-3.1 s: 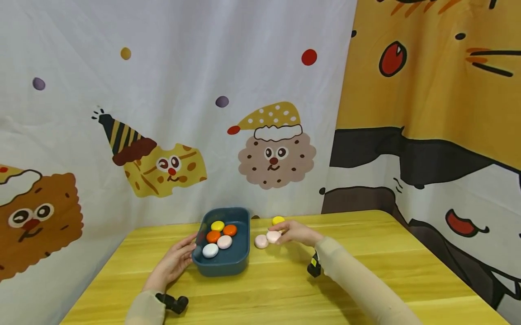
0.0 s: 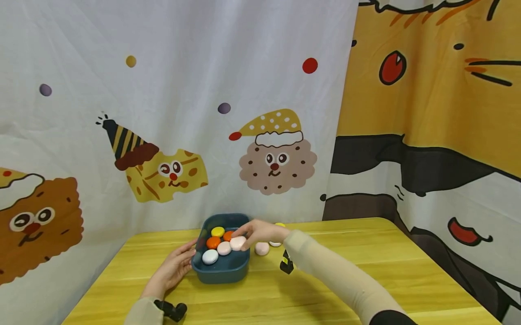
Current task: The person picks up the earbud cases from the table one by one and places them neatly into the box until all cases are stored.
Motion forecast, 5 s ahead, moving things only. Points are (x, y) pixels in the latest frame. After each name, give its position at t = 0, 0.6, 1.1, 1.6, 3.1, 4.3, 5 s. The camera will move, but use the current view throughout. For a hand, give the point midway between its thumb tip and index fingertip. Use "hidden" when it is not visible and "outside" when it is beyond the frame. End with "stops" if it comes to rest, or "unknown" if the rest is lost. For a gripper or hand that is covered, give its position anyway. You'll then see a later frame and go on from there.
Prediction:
pale pink earbud case: (239, 243) (231, 248) (223, 253) (219, 255) (210, 267) stops
right hand: (236, 245) (229, 251) (221, 255) (217, 257) (207, 263) (265, 231) (275, 235)

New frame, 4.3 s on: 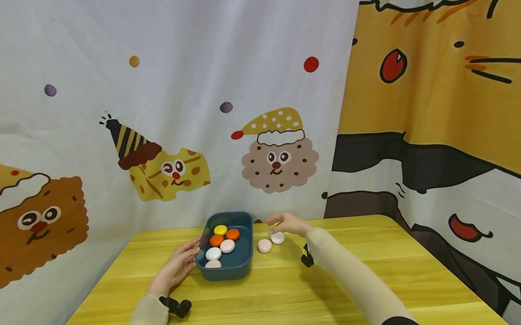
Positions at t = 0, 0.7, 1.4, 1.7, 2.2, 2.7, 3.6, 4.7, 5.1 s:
white earbud case: (278, 237) (278, 237) (278, 237) (278, 236) (278, 237) (279, 234) (279, 224) (278, 220) (276, 218)
right hand: (267, 228) (277, 233) (276, 237) (276, 238) (276, 239) (278, 236) (279, 224) (276, 220) (274, 219)

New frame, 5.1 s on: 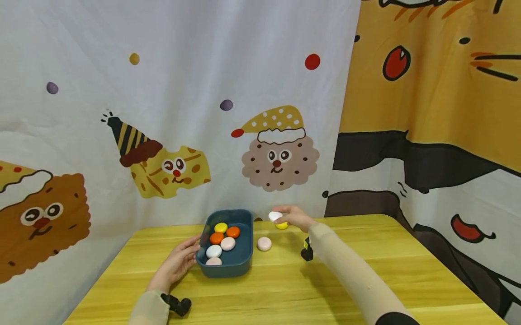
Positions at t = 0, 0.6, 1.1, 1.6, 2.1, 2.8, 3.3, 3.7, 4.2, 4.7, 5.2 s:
white earbud case: (275, 217) (269, 217) (263, 220) (256, 221) (249, 226) (238, 234) (232, 244) (228, 244) (226, 252) (227, 254) (229, 256)
right hand: (274, 217) (268, 218) (261, 221) (254, 223) (246, 228) (234, 238) (229, 248) (227, 248) (224, 256) (224, 259) (227, 245)

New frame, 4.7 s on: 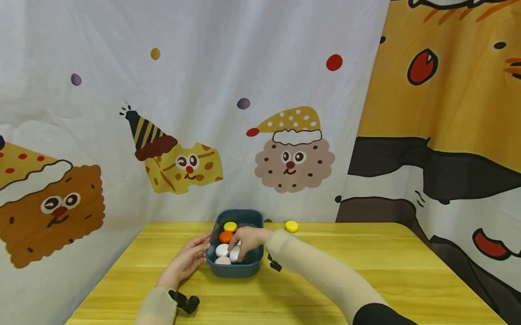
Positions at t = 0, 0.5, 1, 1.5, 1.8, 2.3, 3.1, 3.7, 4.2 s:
right hand: (234, 258) (237, 244) (271, 229) (275, 239) (273, 243) (273, 246) (272, 247) (275, 245) (277, 238)

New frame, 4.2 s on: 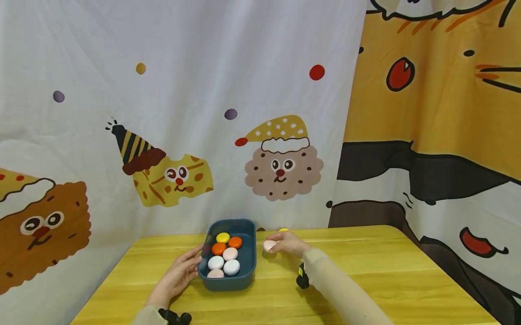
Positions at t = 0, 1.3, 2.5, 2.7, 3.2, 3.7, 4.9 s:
pale pink earbud case: (270, 246) (270, 232) (266, 228) (265, 229) (262, 229) (263, 229) (250, 231)
right hand: (269, 246) (269, 233) (264, 229) (264, 230) (260, 229) (262, 230) (249, 230)

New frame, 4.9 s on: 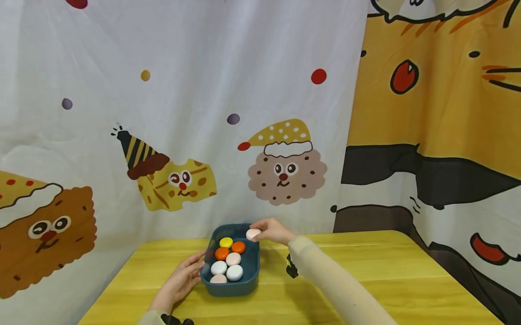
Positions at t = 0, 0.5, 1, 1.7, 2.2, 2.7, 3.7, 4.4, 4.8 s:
pale pink earbud case: (253, 235) (250, 238) (249, 239) (247, 245) (249, 253) stops
right hand: (252, 234) (247, 239) (246, 241) (245, 246) (253, 236) (289, 229) (285, 235) (281, 241) (281, 241)

